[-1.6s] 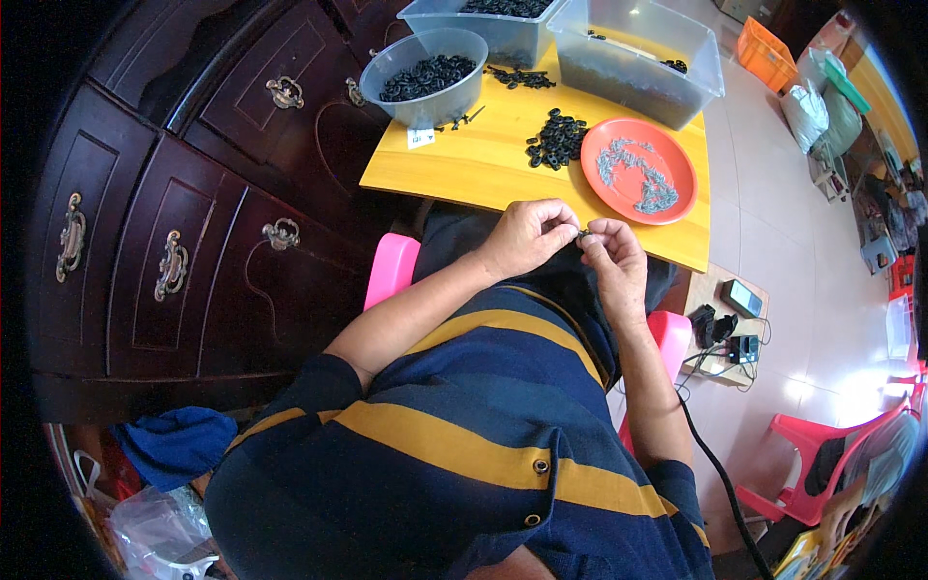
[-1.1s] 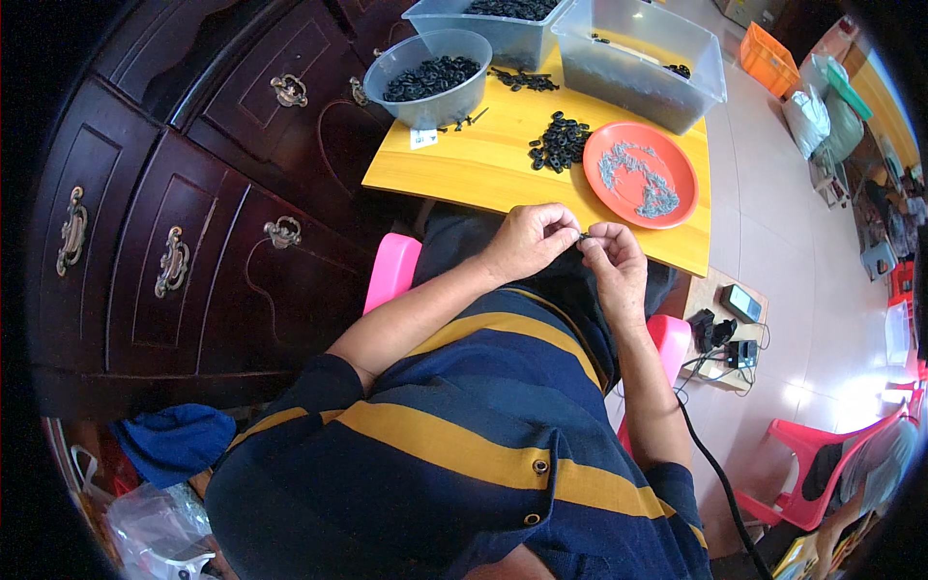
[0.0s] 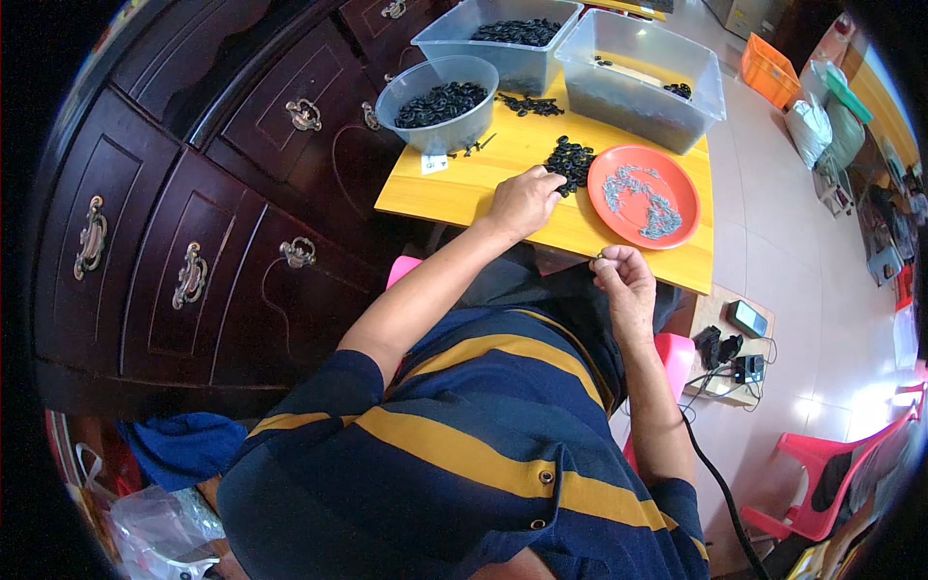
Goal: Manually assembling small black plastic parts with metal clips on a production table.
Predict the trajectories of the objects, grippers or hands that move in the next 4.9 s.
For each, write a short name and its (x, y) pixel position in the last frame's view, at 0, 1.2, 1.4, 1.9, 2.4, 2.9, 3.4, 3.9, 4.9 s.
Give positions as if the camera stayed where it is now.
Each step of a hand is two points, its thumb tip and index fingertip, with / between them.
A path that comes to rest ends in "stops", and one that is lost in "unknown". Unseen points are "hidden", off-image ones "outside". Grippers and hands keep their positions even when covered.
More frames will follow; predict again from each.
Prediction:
left hand: (557, 197)/(561, 180) (592, 258)/(600, 245) (592, 261)/(599, 245) (596, 258)/(593, 254) (590, 255)/(594, 250) (579, 257)/(585, 250) (583, 253)/(590, 236) (586, 263)/(593, 243) (593, 267)/(598, 241)
right hand: (600, 262)/(605, 254) (610, 256)/(611, 247) (613, 254)/(614, 246) (619, 253)/(619, 247) (611, 256)/(611, 249) (609, 255)/(611, 249) stops

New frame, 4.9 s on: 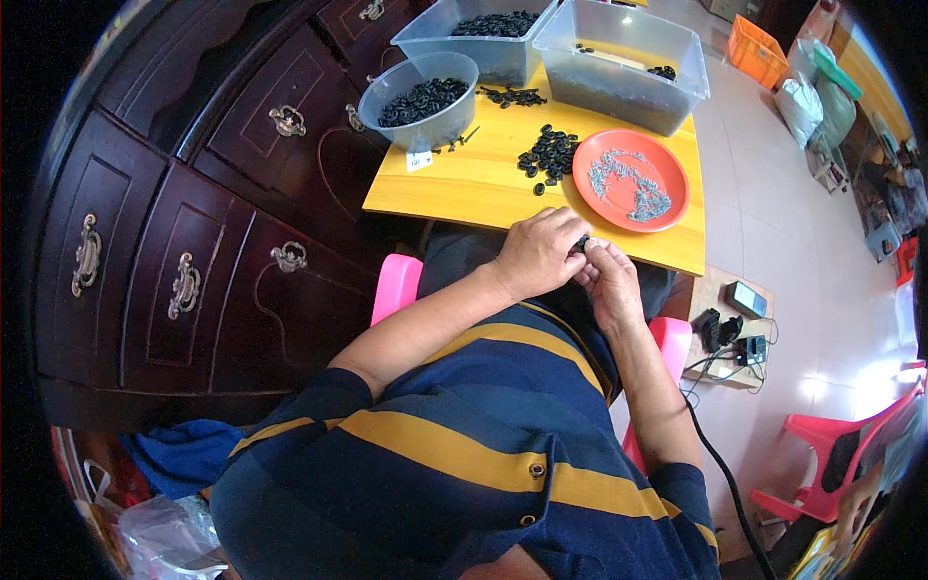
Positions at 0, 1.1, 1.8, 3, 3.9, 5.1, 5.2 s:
left hand: (582, 253)/(585, 227) (580, 254)/(584, 234) (579, 254)/(580, 240) (455, 115)/(457, 104) (403, 92)/(403, 89) (404, 88)/(403, 88) (401, 81)/(400, 80)
right hand: (592, 242)/(584, 243) (592, 241)/(583, 241) (588, 244)/(579, 246) (556, 265)/(554, 269) (562, 273)/(560, 275) (404, 87)/(381, 85) (405, 80)/(383, 78)

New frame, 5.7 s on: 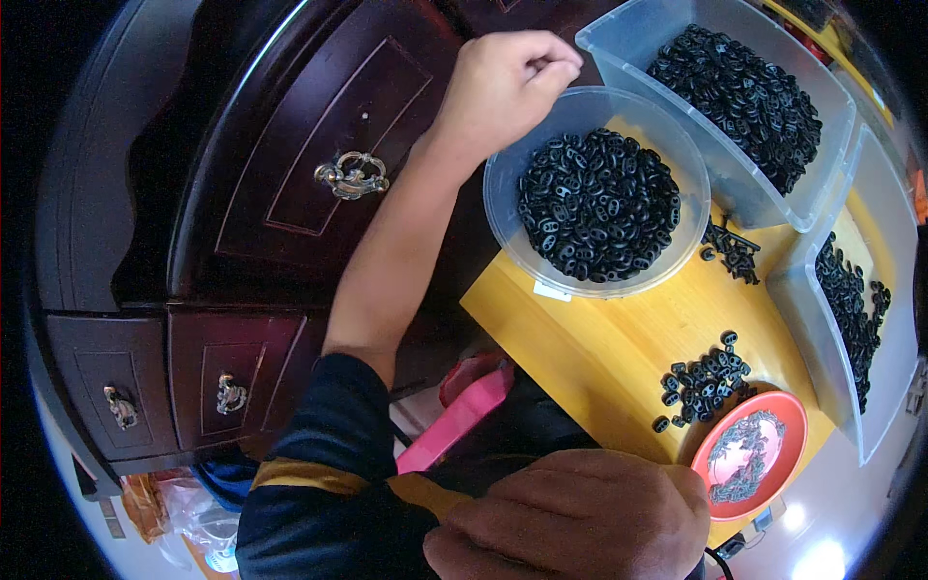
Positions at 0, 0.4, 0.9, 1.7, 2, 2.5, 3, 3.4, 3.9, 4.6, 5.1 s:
black oval plastic shell: hidden hidden hidden hidden hidden hidden hidden hidden (671, 378) (687, 345) (687, 345)
left hand: (572, 75)/(573, 68) (547, 195)/(555, 187) (552, 212)/(552, 204) (553, 221)/(556, 218) (519, 211)/(528, 206) (558, 235)/(560, 221) (613, 376)/(620, 362) (642, 385)/(662, 364) (663, 382)/(669, 371) (659, 376)/(666, 368) (664, 381)/(667, 383)
right hand: outside/(456, 557) (444, 558)/(449, 513) (493, 529)/(514, 501) (514, 527)/(523, 492) outside/(520, 533) outside/(429, 544) (467, 505)/(452, 483) (527, 469)/(532, 456) (554, 469)/(559, 453) (553, 485)/(556, 468) (605, 487)/(601, 475)

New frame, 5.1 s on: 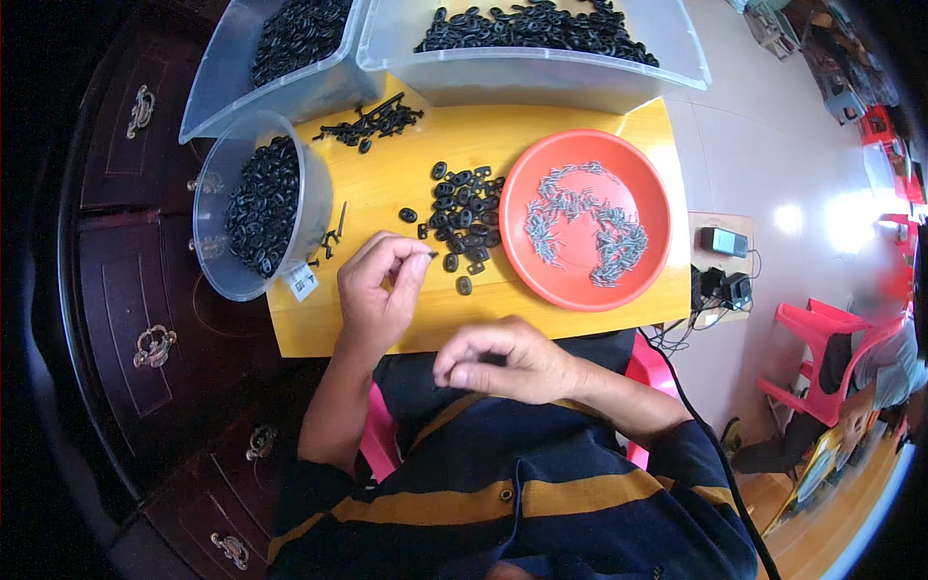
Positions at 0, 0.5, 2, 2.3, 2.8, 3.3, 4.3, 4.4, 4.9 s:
small black plastic insert: (432, 254) (473, 291) hidden hidden (480, 293) (506, 277) (500, 279) stops
small metal spring: hidden hidden hidden hidden hidden (477, 260) (488, 279) (489, 281) (493, 286)
left hand: (421, 256)/(424, 254) (460, 290)/(459, 298) (568, 242)/(568, 234) (565, 233)/(571, 221) (481, 226)/(485, 216) (468, 263)/(474, 253) (482, 282)/(481, 244) (479, 281)/(478, 243) (482, 286)/(486, 256)
right hand: (457, 379)/(447, 373) (481, 302)/(484, 299) (463, 375)/(461, 366) (463, 361)/(459, 353) (486, 297)/(487, 292) (509, 280)/(506, 269) stops

